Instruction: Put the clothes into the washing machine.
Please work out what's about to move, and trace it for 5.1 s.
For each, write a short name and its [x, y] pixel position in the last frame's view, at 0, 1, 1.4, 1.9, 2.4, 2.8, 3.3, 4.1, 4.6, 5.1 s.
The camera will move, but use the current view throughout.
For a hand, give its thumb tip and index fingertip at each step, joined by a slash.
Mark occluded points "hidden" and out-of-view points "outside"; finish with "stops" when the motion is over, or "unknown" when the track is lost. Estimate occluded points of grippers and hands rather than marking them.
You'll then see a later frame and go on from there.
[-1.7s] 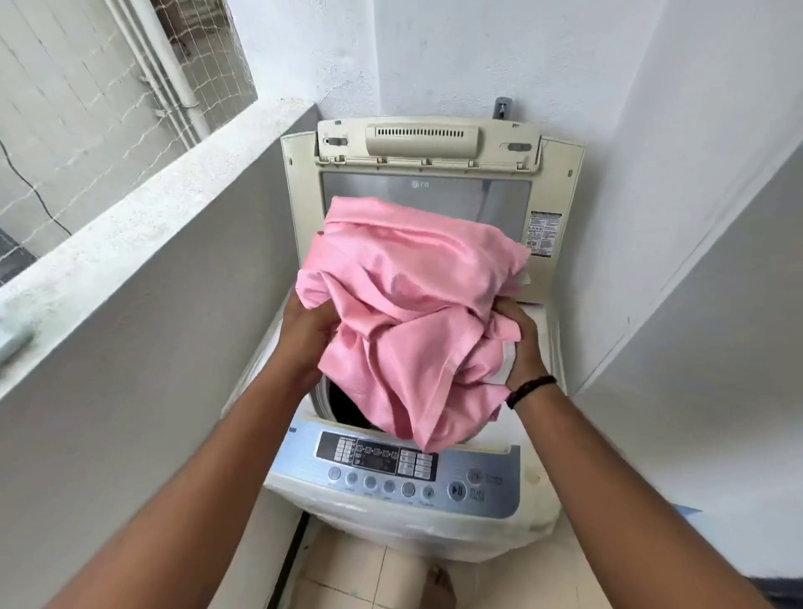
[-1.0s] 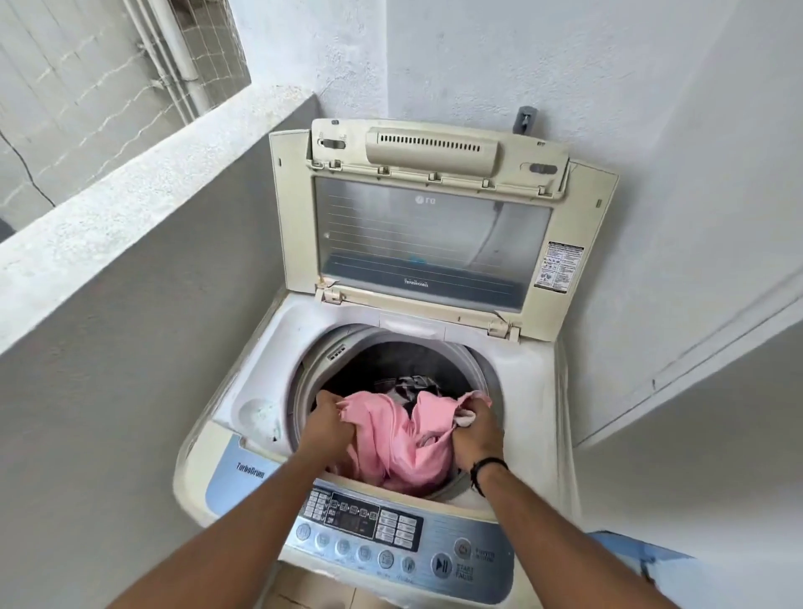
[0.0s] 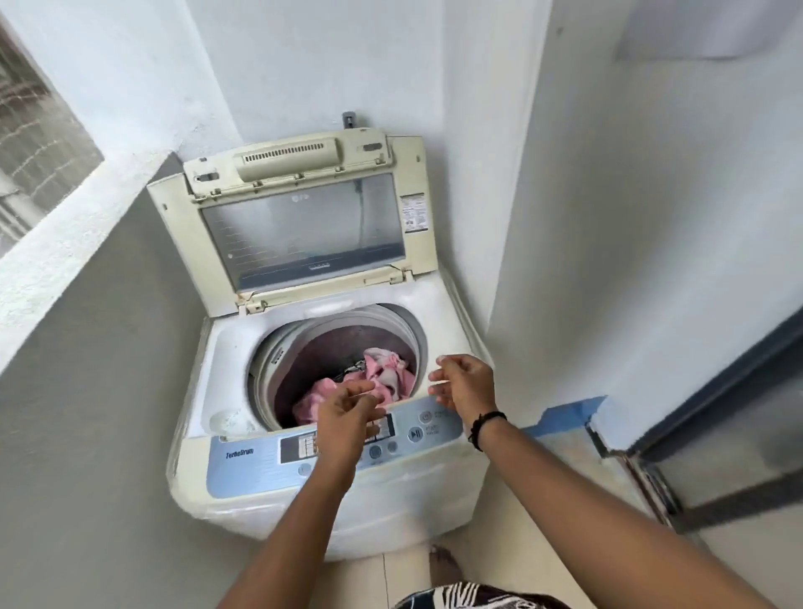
left hand: [376, 400]/[377, 393] outside outside outside outside outside outside outside unknown
right hand: [440, 363]/[436, 368] outside outside outside outside outside outside unknown

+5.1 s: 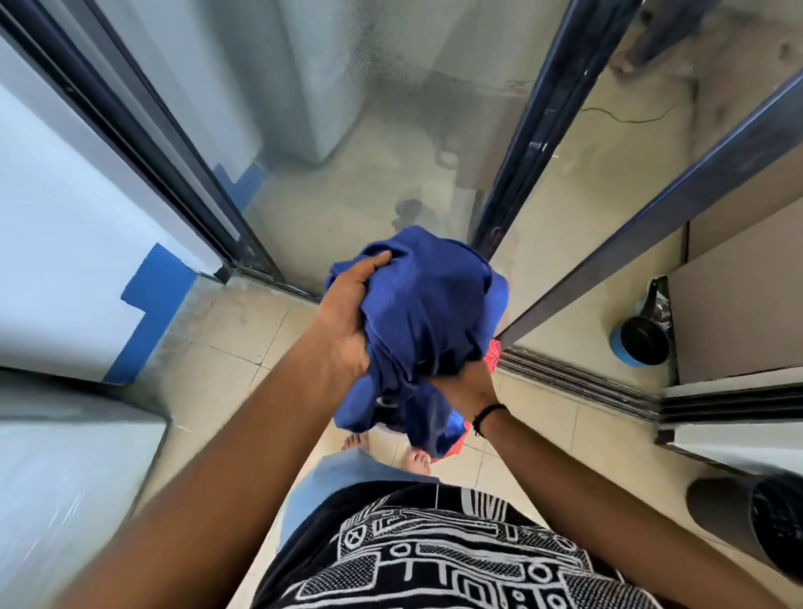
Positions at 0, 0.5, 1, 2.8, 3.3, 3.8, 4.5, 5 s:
blue eyelet curtain: [424, 320] [419, 304] [360, 304] hidden hidden outside outside outside
left hand: [392, 261]/[412, 269] [376, 330]/[332, 312] [357, 351]/[308, 270] unknown
right hand: [414, 374]/[431, 364] [472, 282]/[464, 278] [406, 254]/[380, 262] unknown

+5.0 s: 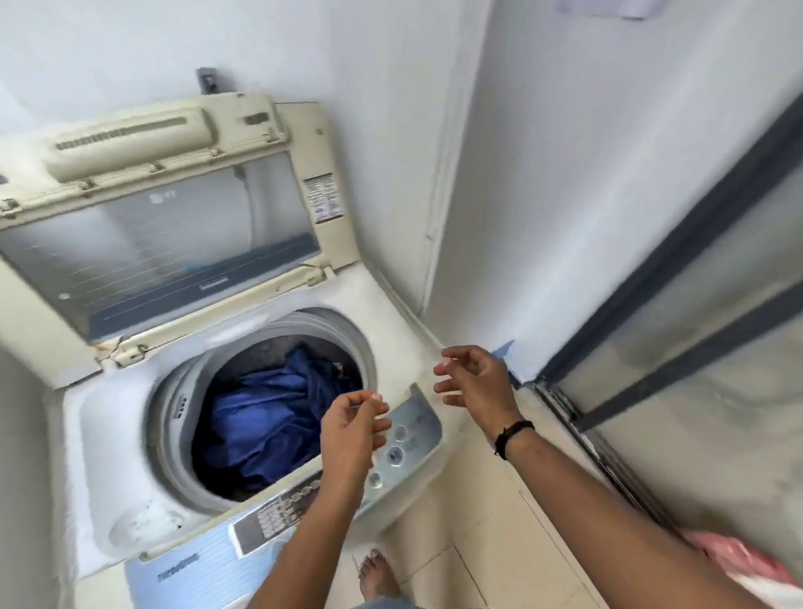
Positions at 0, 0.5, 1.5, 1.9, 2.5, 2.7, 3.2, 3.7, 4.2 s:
left hand: [373, 399]/[377, 399] outside outside outside outside outside outside outside outside
right hand: [449, 365]/[443, 358] outside outside outside outside outside outside outside outside

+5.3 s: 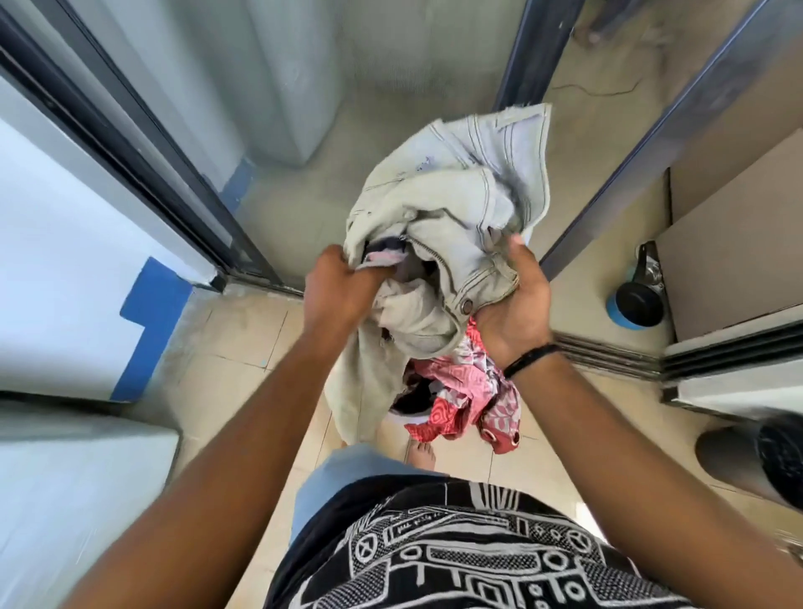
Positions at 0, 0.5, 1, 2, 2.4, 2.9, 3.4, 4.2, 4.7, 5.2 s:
light beige ripped jeans: [433, 239] [400, 307] [380, 303] outside outside outside outside outside outside outside
left hand: [394, 256]/[369, 257] [370, 252]/[393, 265] [324, 321]/[327, 346] outside outside unknown
right hand: [497, 238]/[472, 230] [397, 368]/[450, 288] [416, 305]/[419, 281] outside outside outside outside outside outside outside

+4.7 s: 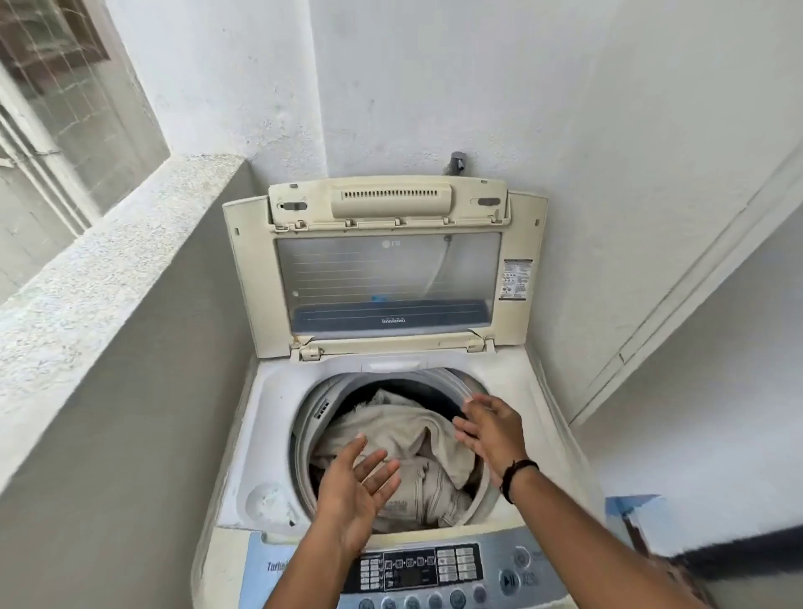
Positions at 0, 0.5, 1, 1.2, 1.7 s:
left hand: [366, 441]/[373, 441] [568, 534]/[584, 542] outside unknown
right hand: [464, 404]/[466, 400] [652, 547]/[641, 552] outside unknown

